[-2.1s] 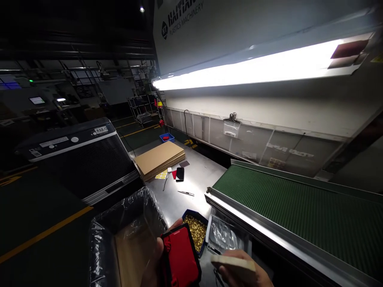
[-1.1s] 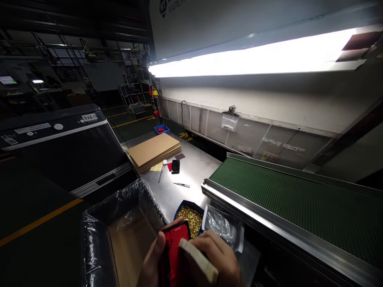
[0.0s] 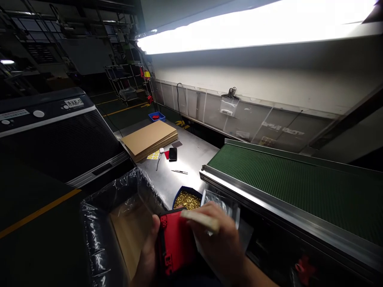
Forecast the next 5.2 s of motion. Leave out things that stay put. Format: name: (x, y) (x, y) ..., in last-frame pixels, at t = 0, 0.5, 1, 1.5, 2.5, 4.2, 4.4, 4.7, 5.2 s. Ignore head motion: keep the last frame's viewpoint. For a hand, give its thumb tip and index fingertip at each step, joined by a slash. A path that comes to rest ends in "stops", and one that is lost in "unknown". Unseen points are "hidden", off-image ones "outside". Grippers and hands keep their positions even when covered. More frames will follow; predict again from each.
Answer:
red and black plastic housing: (177, 242) (174, 239) (175, 249) (177, 243) (184, 254) hidden hidden (146, 286) outside
beige rounded pad: (200, 221) (222, 252) (226, 252) (227, 252) stops
small metal clippers: hidden (210, 239) (210, 239) (210, 239) (210, 239) (209, 239) (209, 239) (185, 235) (143, 271)
left hand: (160, 214)/(184, 212) (155, 215)/(178, 212) (151, 228)/(176, 213) (187, 272)/(169, 212) (176, 286)/(182, 221) unknown
right hand: (194, 226)/(194, 222) (220, 249)/(222, 248) (228, 243)/(230, 243) (187, 248)/(184, 222) (209, 249)/(209, 238) (212, 244)/(211, 238) (212, 241)/(211, 238) (191, 238)/(191, 233) (149, 277)/(147, 273)

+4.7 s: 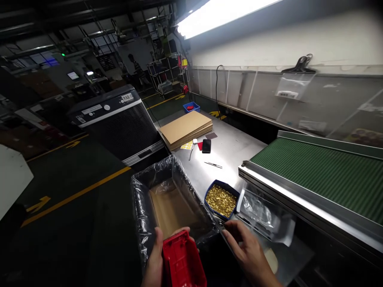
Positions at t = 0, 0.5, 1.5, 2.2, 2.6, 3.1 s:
red and black plastic housing: (183, 261) (180, 266) (186, 263) (189, 269) (192, 274) (195, 276)
small metal clippers: (220, 228) (182, 248) (188, 254) (190, 258) stops
left hand: (160, 226)/(189, 229) (170, 228)/(192, 231) (167, 229)/(191, 224) (170, 234)/(193, 229) (174, 232)/(199, 229) (185, 233)/(208, 238)
right hand: (227, 233)/(226, 228) (186, 255)/(184, 251) (194, 262)/(190, 265) (197, 264)/(194, 269) (198, 271)/(194, 257) (206, 270)/(197, 253)

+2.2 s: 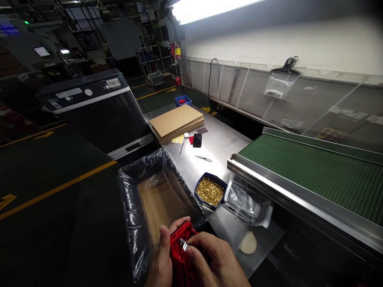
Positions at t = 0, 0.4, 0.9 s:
red and black plastic housing: (182, 254) (185, 259) (188, 260)
left hand: (163, 223)/(186, 217) (167, 221)/(191, 217) (178, 221)/(200, 225)
right hand: (191, 248)/(187, 254) (192, 255)/(188, 243) (199, 253)/(190, 239)

